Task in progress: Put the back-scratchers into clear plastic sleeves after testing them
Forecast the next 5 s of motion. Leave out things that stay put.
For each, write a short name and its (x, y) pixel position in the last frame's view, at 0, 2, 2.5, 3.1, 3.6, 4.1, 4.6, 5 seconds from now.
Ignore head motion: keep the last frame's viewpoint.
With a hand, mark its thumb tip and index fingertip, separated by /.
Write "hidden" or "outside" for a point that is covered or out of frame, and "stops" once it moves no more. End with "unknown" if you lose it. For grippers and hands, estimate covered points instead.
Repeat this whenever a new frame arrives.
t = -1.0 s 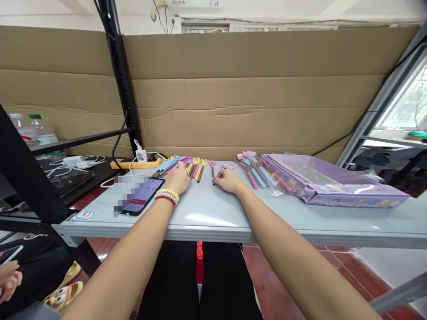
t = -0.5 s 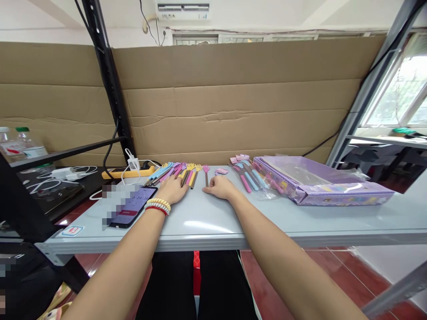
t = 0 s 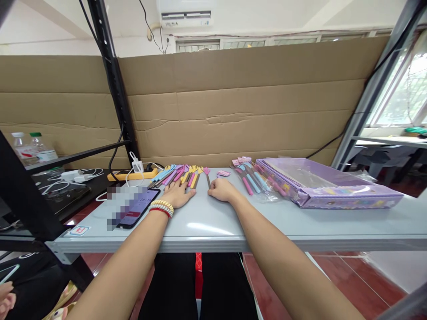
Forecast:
pink back-scratcher: (208, 179) (210, 179) (209, 178) (218, 177) (215, 174) (207, 176) stops
left hand: (196, 189)/(187, 181) (162, 181)/(159, 177) (170, 178)/(163, 175) (166, 177)/(161, 175) (189, 173)/(183, 175) (196, 182)/(192, 180) (204, 186)/(198, 180) (198, 178)/(194, 178)
right hand: (210, 193)/(212, 194) (209, 193)/(211, 193) (212, 192)/(211, 190) (219, 189)/(219, 187) (213, 190)/(212, 189) (208, 188)/(208, 185) (208, 188)/(210, 191) (209, 190)/(210, 191)

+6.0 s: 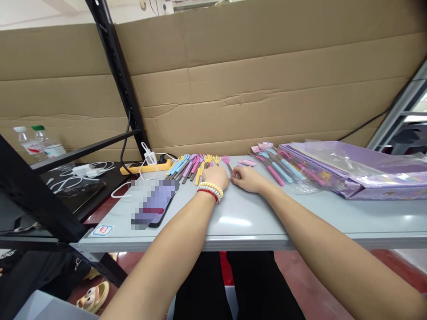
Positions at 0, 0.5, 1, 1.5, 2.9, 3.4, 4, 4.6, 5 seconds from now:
yellow back-scratcher: (217, 163) (258, 146) (255, 150) (261, 151) (272, 153) (263, 156) (269, 159) (265, 158) (263, 159)
pink back-scratcher: (230, 168) (237, 182) stops
left hand: (224, 177)/(220, 175) (245, 165)/(239, 168) (211, 167)/(204, 167) (208, 167)/(203, 166) (238, 166)/(237, 163) (232, 166)/(232, 167) (237, 168)/(232, 172) (246, 168)/(243, 171) (242, 166)/(231, 173)
right hand: (232, 179)/(233, 180) (239, 150)/(244, 166) (237, 162)/(238, 167) (240, 160)/(244, 164) (246, 157)/(247, 158) (265, 144)/(261, 153) (261, 151)/(257, 156) (253, 148)/(251, 159) (263, 145)/(264, 155)

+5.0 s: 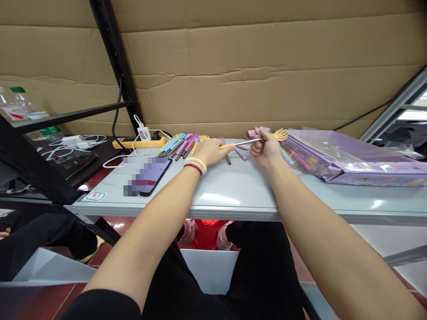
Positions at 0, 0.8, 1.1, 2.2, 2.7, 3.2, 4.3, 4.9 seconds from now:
yellow back-scratcher: (256, 140) (255, 140) (254, 140) (246, 139) (248, 139) (234, 142) (232, 139) (220, 141)
pink back-scratcher: (227, 156) (227, 156) (227, 156) (227, 156) (227, 156) (227, 156) (227, 156) (227, 147)
left hand: (235, 146)/(223, 153) (239, 144)/(224, 151) (239, 145)/(225, 153) (231, 144)/(220, 153) (232, 144)/(224, 153) (224, 147)/(217, 156) (220, 145)/(226, 139) (219, 142)/(216, 150)
right hand: (258, 126)/(257, 137) (248, 131)/(241, 134) (246, 131)/(241, 138) (244, 137)/(239, 137) (242, 133)/(238, 138) (232, 140)/(237, 142) (237, 134)/(238, 140) (225, 160)/(228, 160)

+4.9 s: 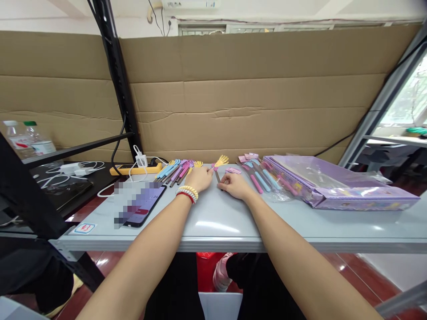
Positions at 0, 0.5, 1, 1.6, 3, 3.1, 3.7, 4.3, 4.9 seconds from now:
yellow back-scratcher: (213, 168) (204, 169) (196, 169) (197, 169) (211, 166) (210, 165) (209, 163) (222, 179) (209, 167)
left hand: (212, 169)/(210, 176) (205, 175)/(201, 174) (200, 173)/(193, 176) (199, 172)/(194, 175) (210, 167)/(211, 171) (208, 168)/(210, 171) (211, 166)/(209, 167) (225, 175)/(226, 177) (211, 165)/(212, 167)
right hand: (218, 186)/(222, 186) (219, 185)/(220, 185) (219, 186)/(220, 185) (219, 186)/(220, 185) (221, 184)/(224, 187) (220, 186)/(225, 188) (221, 177)/(222, 181) (313, 175)/(323, 175) (324, 173)/(327, 171)

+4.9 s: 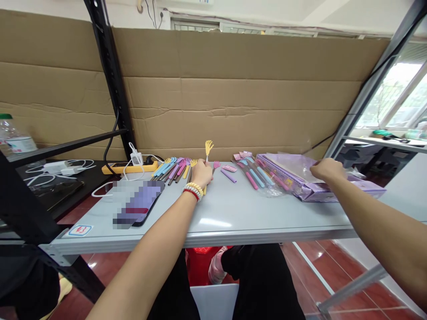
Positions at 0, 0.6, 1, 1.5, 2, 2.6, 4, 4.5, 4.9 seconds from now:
yellow back-scratcher: (207, 164) (211, 156) (205, 158) (204, 159) (206, 160) (214, 167) stops
clear plastic sleeve: (304, 167) (278, 149) (256, 135) (258, 140) (253, 147) (248, 161) (243, 160) stops
left hand: (208, 163)/(209, 164) (212, 156)/(212, 161) (216, 161)/(207, 166) (209, 168)/(206, 167) (211, 166)/(208, 167) (215, 167)/(212, 174) (219, 168)/(217, 171) (219, 168)/(218, 172) (216, 170)/(217, 158)

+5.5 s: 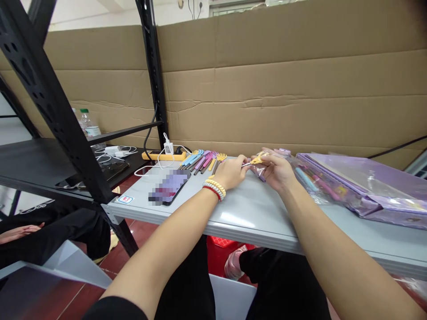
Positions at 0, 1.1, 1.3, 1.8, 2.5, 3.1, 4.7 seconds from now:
yellow back-scratcher: (246, 165) (271, 166) (270, 168) (274, 156) (278, 150) (275, 153) (237, 156)
clear plastic sleeve: (278, 157) (292, 157) (292, 157) (287, 152) (293, 139) (283, 143) (235, 154)
left hand: (249, 167)/(247, 164) (253, 183)/(246, 180) (251, 187)/(247, 187) (254, 170)/(254, 166) (256, 170)/(254, 162) (253, 176)/(249, 176) (245, 157)/(240, 163)
right hand: (260, 157)/(262, 150) (280, 148)/(278, 150) (282, 149)/(279, 149) (264, 151)/(262, 154) (255, 156)/(253, 159) (254, 160)/(254, 164) (237, 176)/(245, 183)

